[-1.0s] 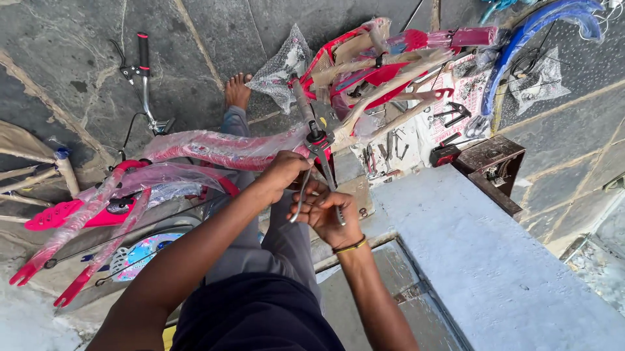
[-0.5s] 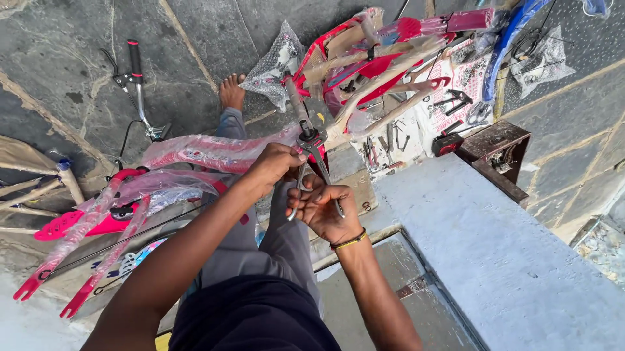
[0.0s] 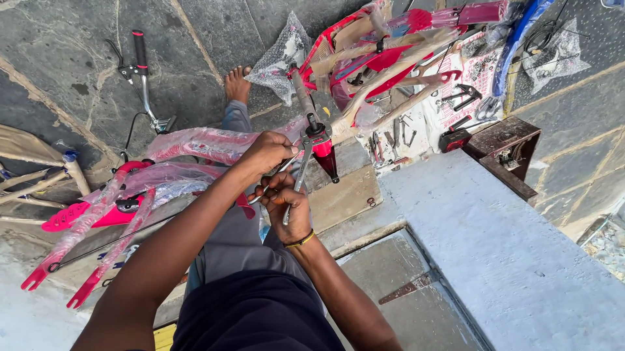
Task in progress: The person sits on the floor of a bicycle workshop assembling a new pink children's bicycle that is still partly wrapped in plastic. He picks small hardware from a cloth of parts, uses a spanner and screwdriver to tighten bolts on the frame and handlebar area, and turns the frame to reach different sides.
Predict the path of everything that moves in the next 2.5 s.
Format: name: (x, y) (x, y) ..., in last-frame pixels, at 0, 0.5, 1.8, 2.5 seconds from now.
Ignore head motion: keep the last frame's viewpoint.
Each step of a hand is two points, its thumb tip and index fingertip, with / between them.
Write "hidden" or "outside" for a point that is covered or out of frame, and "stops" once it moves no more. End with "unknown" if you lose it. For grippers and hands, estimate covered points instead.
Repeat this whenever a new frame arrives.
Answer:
pink children's bicycle frame: (278, 137) (279, 157) hidden (326, 166)
silver slip-joint pliers: (299, 174) (308, 188) hidden hidden
left hand: (296, 150)/(293, 157) (318, 124)/(307, 118) unknown
right hand: (277, 198)/(273, 184) (300, 236)/(278, 208) (395, 151)/(398, 149) (409, 149)/(406, 145)

